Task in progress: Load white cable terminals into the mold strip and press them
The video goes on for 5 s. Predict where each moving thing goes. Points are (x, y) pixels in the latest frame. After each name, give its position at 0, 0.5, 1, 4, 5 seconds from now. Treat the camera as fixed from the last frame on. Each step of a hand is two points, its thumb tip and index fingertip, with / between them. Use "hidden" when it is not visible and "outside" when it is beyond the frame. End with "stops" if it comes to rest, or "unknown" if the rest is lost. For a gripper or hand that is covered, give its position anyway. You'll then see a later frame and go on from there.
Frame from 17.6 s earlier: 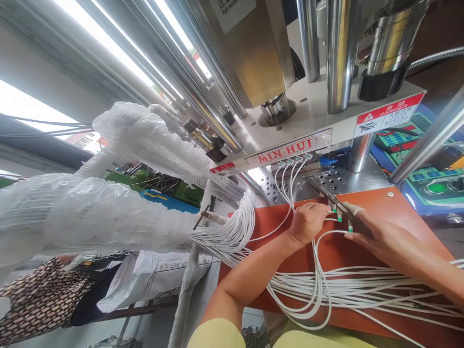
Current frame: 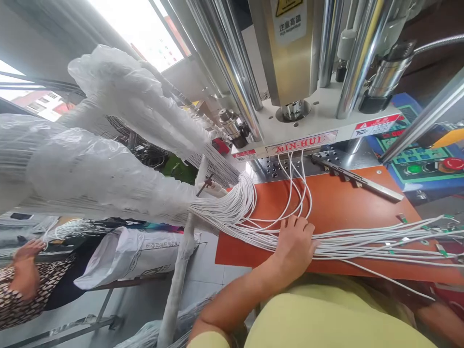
bunch of white cables with green terminals: (348, 233) (337, 219) (331, 219) (341, 246) (292, 247)
left hand: (318, 238)/(315, 228) (316, 224)/(316, 229) (317, 220)/(310, 226) (391, 218)/(365, 226) (330, 207)/(319, 211)

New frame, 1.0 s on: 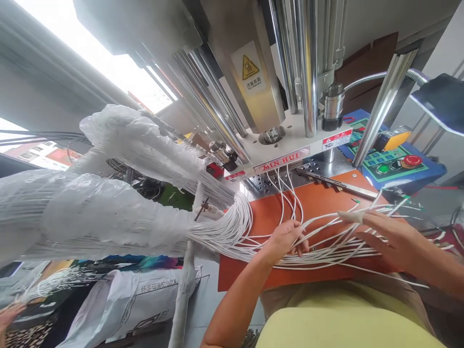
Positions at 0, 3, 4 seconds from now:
bunch of white cables with green terminals: (319, 224) (331, 248) (289, 257)
left hand: (307, 227)/(304, 234) (361, 214)/(349, 226) (318, 213)/(310, 218)
right hand: (362, 235)/(347, 219) (349, 212)/(330, 197) (280, 274)/(287, 280)

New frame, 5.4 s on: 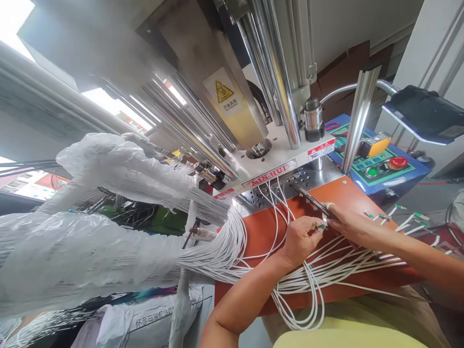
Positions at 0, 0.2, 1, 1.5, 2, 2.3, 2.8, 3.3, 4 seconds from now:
bunch of white cables with green terminals: (310, 276) (311, 275) (309, 266) (304, 256) (309, 261) (311, 263) (311, 264) (306, 252) (302, 246)
left hand: (321, 230)/(327, 225) (320, 230)/(325, 225) (311, 215)/(320, 217) (308, 210)/(307, 209) (311, 215)/(316, 214) (310, 217)/(319, 218) (314, 215)/(318, 216) (306, 207)/(308, 207) (309, 206)/(303, 207)

